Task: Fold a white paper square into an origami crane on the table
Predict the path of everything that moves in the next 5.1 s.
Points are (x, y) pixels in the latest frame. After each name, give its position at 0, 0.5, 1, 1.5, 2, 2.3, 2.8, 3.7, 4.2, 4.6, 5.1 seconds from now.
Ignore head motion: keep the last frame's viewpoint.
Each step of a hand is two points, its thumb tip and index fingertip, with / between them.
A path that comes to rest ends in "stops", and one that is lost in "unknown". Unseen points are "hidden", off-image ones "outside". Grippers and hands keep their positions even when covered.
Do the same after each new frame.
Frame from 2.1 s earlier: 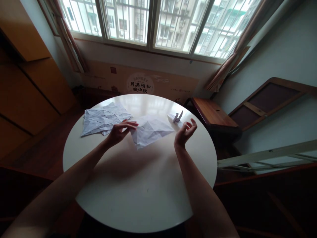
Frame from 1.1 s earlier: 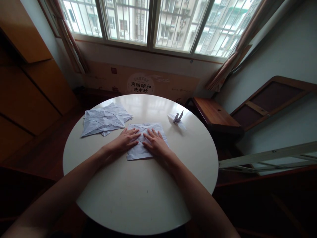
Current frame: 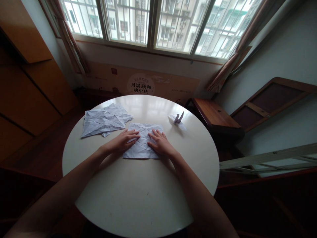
right hand: (147, 143)/(148, 134) (148, 143)/(148, 134) (147, 143)/(148, 134) (148, 144)/(148, 134) (151, 137)/(151, 133) (148, 142)/(149, 134) (148, 142)/(149, 134) unknown

